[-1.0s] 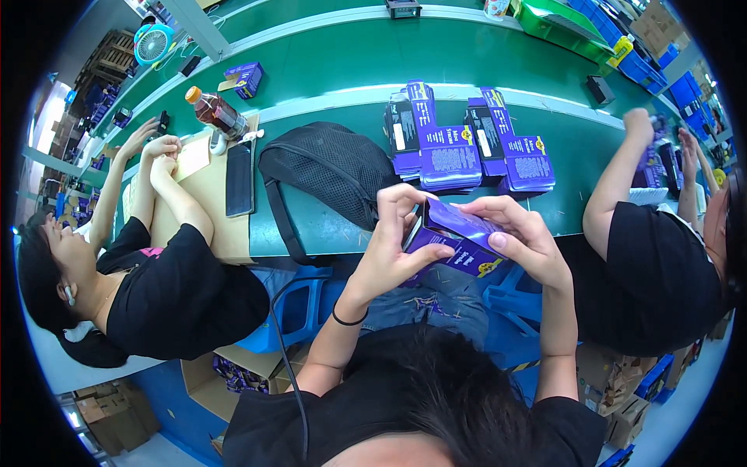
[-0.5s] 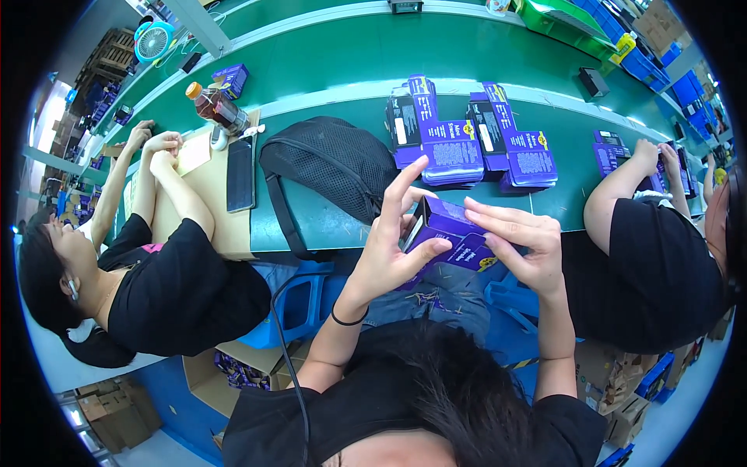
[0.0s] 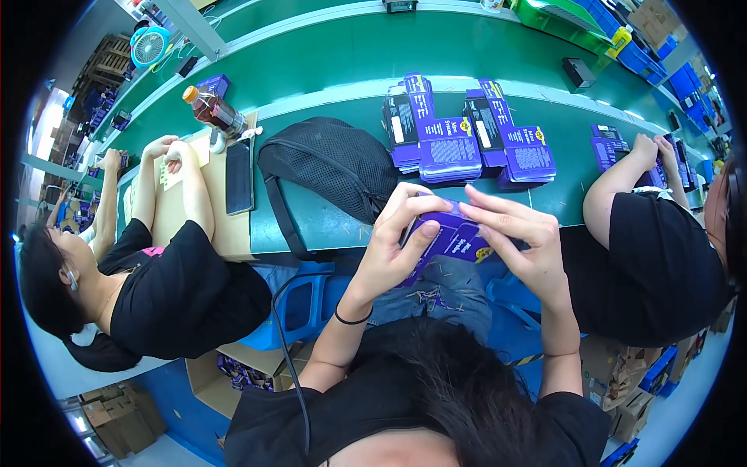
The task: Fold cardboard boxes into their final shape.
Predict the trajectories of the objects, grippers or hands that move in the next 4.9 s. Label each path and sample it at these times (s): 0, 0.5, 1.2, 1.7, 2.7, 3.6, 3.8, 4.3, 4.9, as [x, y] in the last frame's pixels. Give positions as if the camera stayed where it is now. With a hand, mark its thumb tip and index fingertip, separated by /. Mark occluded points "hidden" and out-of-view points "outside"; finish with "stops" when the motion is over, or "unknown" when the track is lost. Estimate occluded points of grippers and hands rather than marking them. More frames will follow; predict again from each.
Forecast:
purple cardboard box: [448, 238] [438, 225] [442, 215] [435, 212] [438, 213] [441, 213] [440, 216] [427, 71] [377, 41]
left hand: [443, 228]/[451, 205] [429, 216]/[435, 205] [433, 224]/[432, 206] unknown
right hand: [485, 238]/[466, 212] [466, 234]/[462, 199] [466, 233]/[461, 227] [466, 237]/[460, 229] [464, 239]/[462, 228] [466, 238]/[463, 238] [467, 239]/[465, 226] [494, 82]/[487, 74] [463, 135]/[457, 98]

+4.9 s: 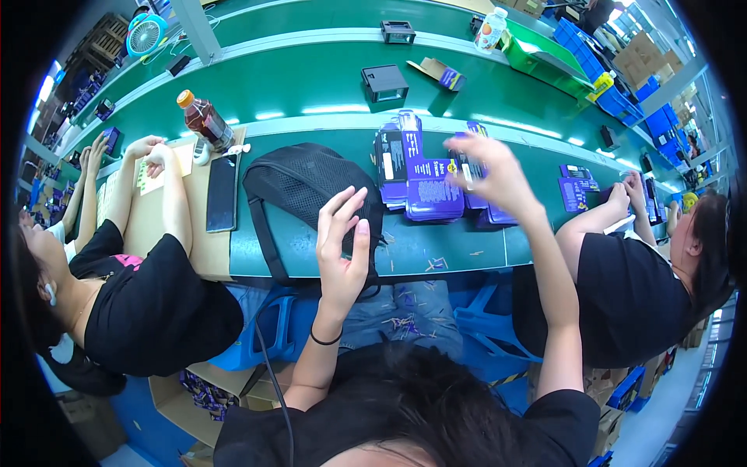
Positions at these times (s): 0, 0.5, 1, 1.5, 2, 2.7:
purple cardboard box: [425, 179] [445, 172] [438, 203] [434, 213] [438, 227] [432, 231]
left hand: [369, 223]/[365, 192] [379, 228]/[370, 194] [408, 231]/[418, 206] [414, 244]/[403, 201] [421, 248]/[402, 203] [408, 239]/[410, 219]
right hand: [456, 175]/[455, 140] [468, 202]/[461, 188] [489, 194]/[487, 171] [431, 253]/[447, 228] [437, 253]/[461, 205] [445, 259]/[453, 219]

